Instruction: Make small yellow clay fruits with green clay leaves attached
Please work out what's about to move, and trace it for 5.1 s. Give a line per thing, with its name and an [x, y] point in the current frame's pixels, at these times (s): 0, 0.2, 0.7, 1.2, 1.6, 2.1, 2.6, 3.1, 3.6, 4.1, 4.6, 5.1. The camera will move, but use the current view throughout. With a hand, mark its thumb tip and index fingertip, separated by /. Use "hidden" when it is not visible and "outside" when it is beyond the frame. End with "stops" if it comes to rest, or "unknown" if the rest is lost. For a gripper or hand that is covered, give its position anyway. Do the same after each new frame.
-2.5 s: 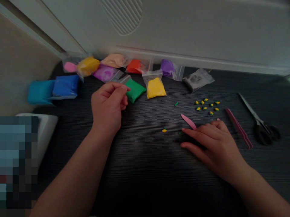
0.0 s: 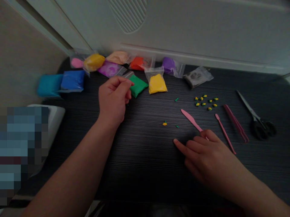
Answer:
right hand: [185, 157]/[173, 143] [178, 174]/[163, 160] [188, 138]/[180, 127] [183, 142]/[174, 130] [184, 139]/[177, 127] [185, 137]/[179, 126] [184, 140]/[176, 131] [183, 141]/[175, 131] [186, 136]/[181, 126] [184, 138]/[178, 128] stops

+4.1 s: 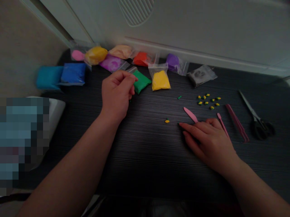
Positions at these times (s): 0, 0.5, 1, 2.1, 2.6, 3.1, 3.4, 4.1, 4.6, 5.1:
left hand: [134, 78]/[138, 81] [134, 78]/[138, 81] [135, 79]/[137, 81] [139, 84]/[143, 80] [119, 97]/[124, 95] [132, 101]/[130, 96] [136, 99]/[131, 96] [172, 94]/[172, 94] [158, 92]/[154, 97] [152, 93]/[153, 91]
right hand: [187, 135]/[180, 125] [183, 136]/[177, 127] [184, 135]/[178, 126] [194, 121]/[187, 116] [200, 122]/[192, 118] [213, 120]/[205, 116] [217, 120]/[208, 116] [213, 120]/[204, 115] [197, 121]/[192, 118] [194, 121]/[193, 117]

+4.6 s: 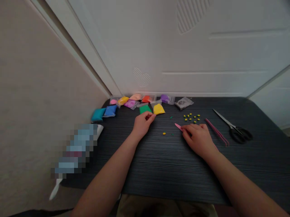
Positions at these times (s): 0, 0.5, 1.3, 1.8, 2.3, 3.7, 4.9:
left hand: [156, 114]/[154, 118] [153, 115]/[154, 114] [152, 115]/[153, 111] [145, 128]/[146, 120] [127, 179]/[141, 167] outside [138, 142]/[134, 128]

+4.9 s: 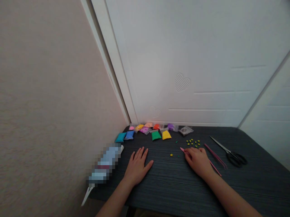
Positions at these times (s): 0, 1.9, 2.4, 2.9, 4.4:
left hand: [152, 161]/[148, 150] [153, 148]/[146, 142] [153, 148]/[146, 142] [153, 148]/[148, 140] [166, 138]/[163, 144]

